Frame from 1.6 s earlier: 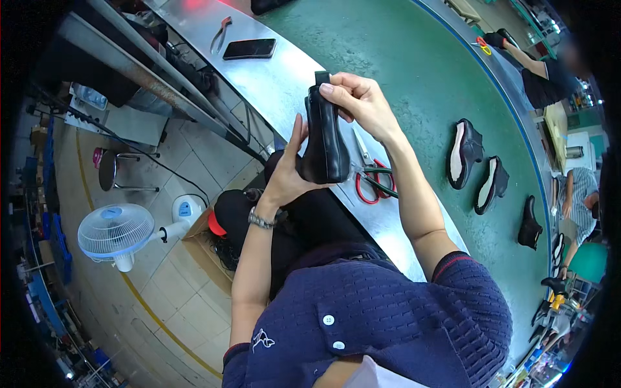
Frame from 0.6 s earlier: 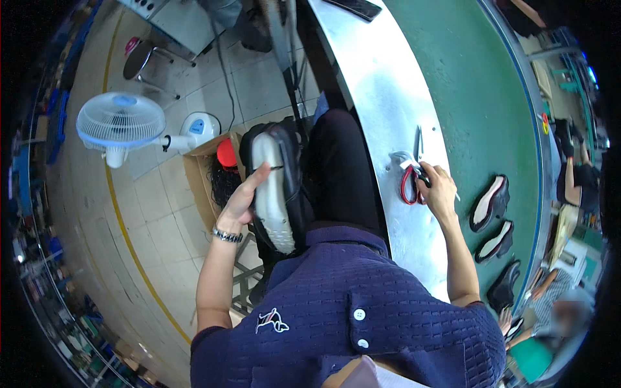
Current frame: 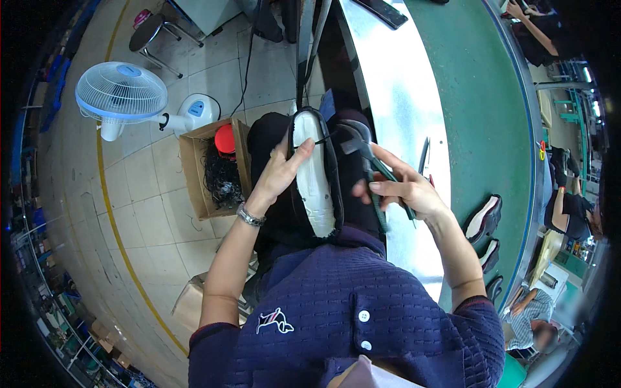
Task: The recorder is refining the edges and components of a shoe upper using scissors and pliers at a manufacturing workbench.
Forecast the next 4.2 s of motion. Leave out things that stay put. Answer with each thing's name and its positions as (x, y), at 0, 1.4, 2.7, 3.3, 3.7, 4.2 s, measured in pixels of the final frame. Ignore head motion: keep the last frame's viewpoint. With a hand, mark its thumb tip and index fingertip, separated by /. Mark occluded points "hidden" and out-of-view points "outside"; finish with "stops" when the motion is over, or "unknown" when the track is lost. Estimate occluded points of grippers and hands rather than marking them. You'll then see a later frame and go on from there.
green-handled lasting pliers: (372, 170) (347, 147) (325, 129) (387, 106) (403, 134) (403, 134)
red-handled scissors: (425, 165) (425, 165) (425, 165) (425, 165) (425, 165) (420, 189)
thin black band: (320, 141) (312, 152) (314, 149) (309, 147) stops
left hand: (309, 142)/(297, 132) (302, 118)/(306, 109) (305, 129)/(301, 112) (306, 152)/(283, 122) (300, 164)/(286, 137) (302, 166)/(285, 139)
right hand: (374, 181)/(371, 146) (351, 164)/(344, 126) (330, 136)/(305, 96) (382, 122)/(389, 89) (410, 166)/(427, 149) (408, 206)/(414, 199)

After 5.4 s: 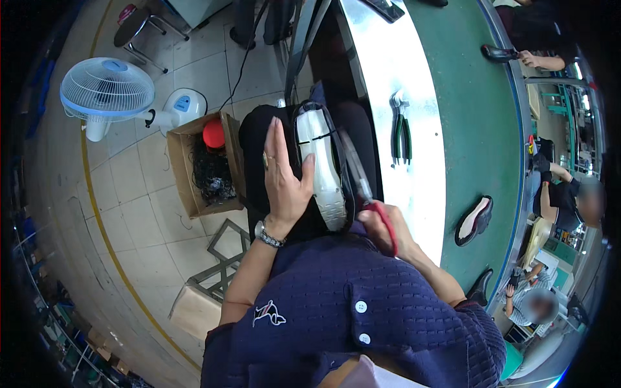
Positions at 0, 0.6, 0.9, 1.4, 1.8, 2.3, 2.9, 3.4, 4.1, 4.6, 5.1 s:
black leather boot upper with white insole: (323, 167) (324, 169) (324, 169) (324, 169) (324, 169) (324, 169) (324, 169) (330, 171) (361, 105) (363, 111) (366, 108)
green-handled lasting pliers: (400, 125) (400, 125) (400, 125) (400, 125) (400, 125) (400, 125) (400, 125) (398, 119) (419, 167) (394, 146) (392, 139)
red-handled scissors: (368, 198) (425, 191) stops
thin black band: (315, 139) (325, 137) (151, 131) hidden hidden hidden hidden hidden hidden hidden hidden
left hand: (312, 154)/(281, 121) (317, 142)/(314, 135) (165, 149)/(157, 139) (246, 219)/(252, 203) (267, 282)/(266, 278) (269, 282)/(267, 279) (267, 278)/(263, 278) (305, 209)/(350, 165) (375, 91)/(373, 74) (367, 90)/(367, 84) (370, 90)/(374, 85)
right hand: (358, 208)/(366, 226) (419, 200)/(429, 196) (421, 202)/(431, 195) (421, 202)/(431, 193) (424, 199)/(431, 192) (423, 198)/(430, 190) (421, 201)/(429, 190) (394, 138)/(412, 124) (416, 164)/(412, 156) (404, 140)/(390, 123) (400, 134)/(387, 119)

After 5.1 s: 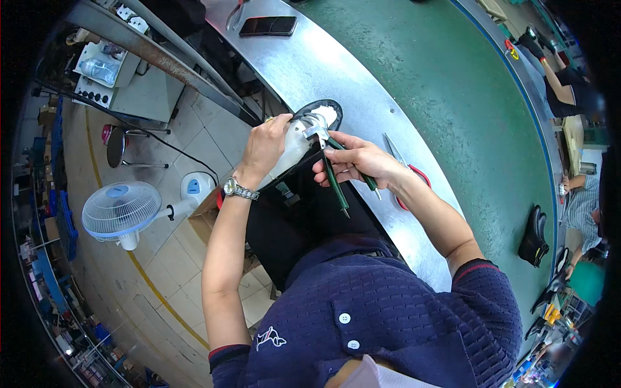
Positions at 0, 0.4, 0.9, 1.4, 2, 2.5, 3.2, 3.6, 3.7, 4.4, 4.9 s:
black leather boot upper with white insole: (294, 142) (296, 140) (288, 141) (289, 146) (293, 147) (290, 148) (290, 150) (291, 149) (290, 149) (285, 153) (288, 145)
green-handled lasting pliers: (332, 155) (329, 155) (324, 127) (327, 136) (324, 148) (322, 75) (324, 115) (332, 110) (330, 95) (311, 115) (334, 131)
left hand: (287, 124)/(290, 116) (292, 120)/(291, 118) (285, 115)/(272, 107) (311, 156)/(272, 119) (311, 159)/(283, 128) (313, 154)/(290, 128) (313, 154)/(291, 128) (312, 152)/(291, 127) (313, 152)/(291, 127) (305, 148)/(292, 132) (294, 147)/(283, 128)
right hand: (329, 149)/(320, 138) (322, 151)/(314, 139) (317, 136)/(308, 112) (328, 151)/(311, 118) (331, 159)/(314, 126) (314, 112)/(302, 73) (323, 120)/(313, 89) (326, 121)/(316, 94) (323, 116)/(316, 88) (315, 127)/(298, 93) (327, 143)/(314, 118)

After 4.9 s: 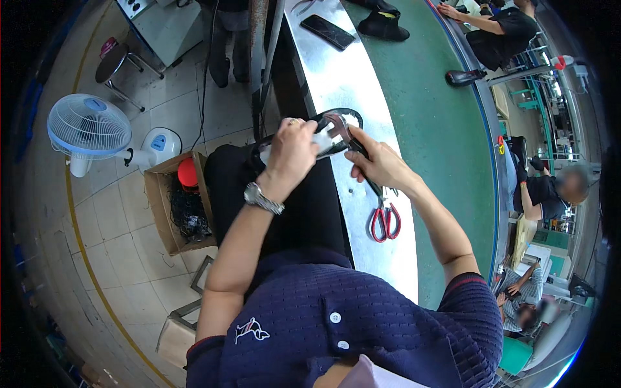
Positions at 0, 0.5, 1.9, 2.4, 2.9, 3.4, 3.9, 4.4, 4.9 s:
black leather boot upper with white insole: (312, 140) (311, 144) (303, 140) (302, 139) (305, 136) (301, 153) (253, 201) (270, 204) (274, 200)
green-handled lasting pliers: (355, 147) (341, 164) (325, 143) (313, 129) (301, 146) (328, 126) (297, 212) (279, 217) (288, 221)
left hand: (316, 144)/(315, 123) (302, 159)/(301, 123) (287, 161)/(285, 128) (279, 159)/(281, 133) (279, 169)/(257, 119) (274, 175)/(261, 118) (241, 204)/(231, 196) (258, 218)/(251, 206) (256, 188)/(271, 176)
right hand: (348, 155)/(345, 128) (338, 174)/(331, 147) (329, 153)/(320, 114) (312, 154)/(311, 111) (301, 160)/(296, 118) (328, 140)/(330, 112) (298, 226)/(284, 191) (301, 231)/(271, 204) (300, 231)/(271, 202)

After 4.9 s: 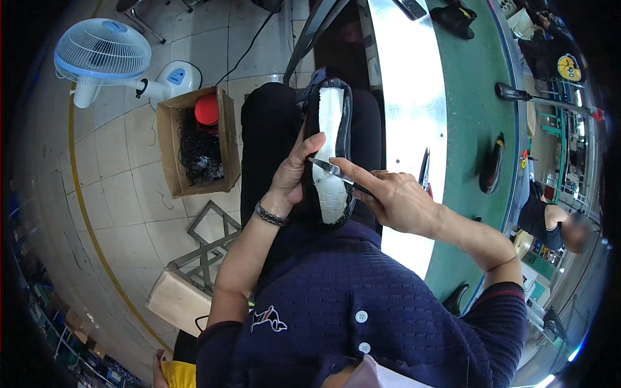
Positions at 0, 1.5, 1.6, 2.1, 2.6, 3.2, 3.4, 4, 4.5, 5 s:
green-handled lasting pliers: (349, 180) (332, 138) (327, 145) (326, 145) (324, 162) (314, 217) (321, 208) (345, 182) (370, 174) (359, 191)
left hand: (313, 134)/(327, 125) (320, 158)/(316, 127) (320, 162)/(316, 131) (304, 164)/(300, 143) (294, 172)/(301, 150) (312, 203)/(295, 163) (306, 200)/(306, 169) (333, 208)/(310, 157) (341, 208)/(311, 153) (342, 208)/(312, 152)
right hand: (358, 193)/(334, 154) (342, 155)/(314, 118) (342, 158)/(313, 121) (346, 162)/(316, 126) (338, 178)/(304, 144) (340, 213)/(296, 205) (346, 211)/(300, 199) (367, 200)/(340, 163) (375, 193)/(365, 150) (371, 209)/(360, 168)

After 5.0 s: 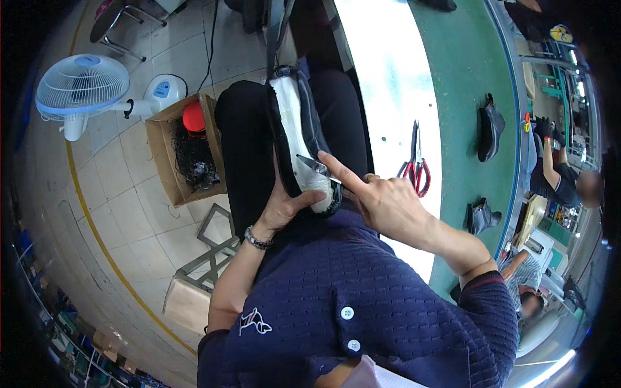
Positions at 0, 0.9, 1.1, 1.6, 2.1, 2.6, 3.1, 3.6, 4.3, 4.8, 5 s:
black leather boot upper with white insole: (303, 141) (302, 141) (302, 141) (299, 142) (299, 142) (305, 119) (312, 161) (317, 183) (311, 165) (309, 171) (303, 167)
green-handled lasting pliers: (335, 178) (319, 110) (332, 87) (298, 109) (334, 129) (393, 162) (361, 203) (364, 217) (360, 206) (359, 205) (365, 211)
left hand: (323, 197)/(288, 144) (320, 197)/(285, 143) (319, 196)/(287, 144) (318, 196)/(289, 144) (298, 154)/(286, 123) (322, 186)/(280, 105) (304, 169)/(292, 119) (329, 165)/(311, 149) (320, 139)/(309, 139) (284, 140)/(296, 123) (273, 117)/(319, 140)
right hand: (353, 195)/(330, 154) (335, 123)/(318, 74) (335, 113)/(321, 63) (310, 125)/(272, 89) (337, 147)/(323, 103) (389, 161)/(381, 152) (349, 194)/(353, 218) (340, 226)/(367, 239) (337, 194)/(357, 225) (337, 209)/(365, 221) (348, 212)/(364, 224)

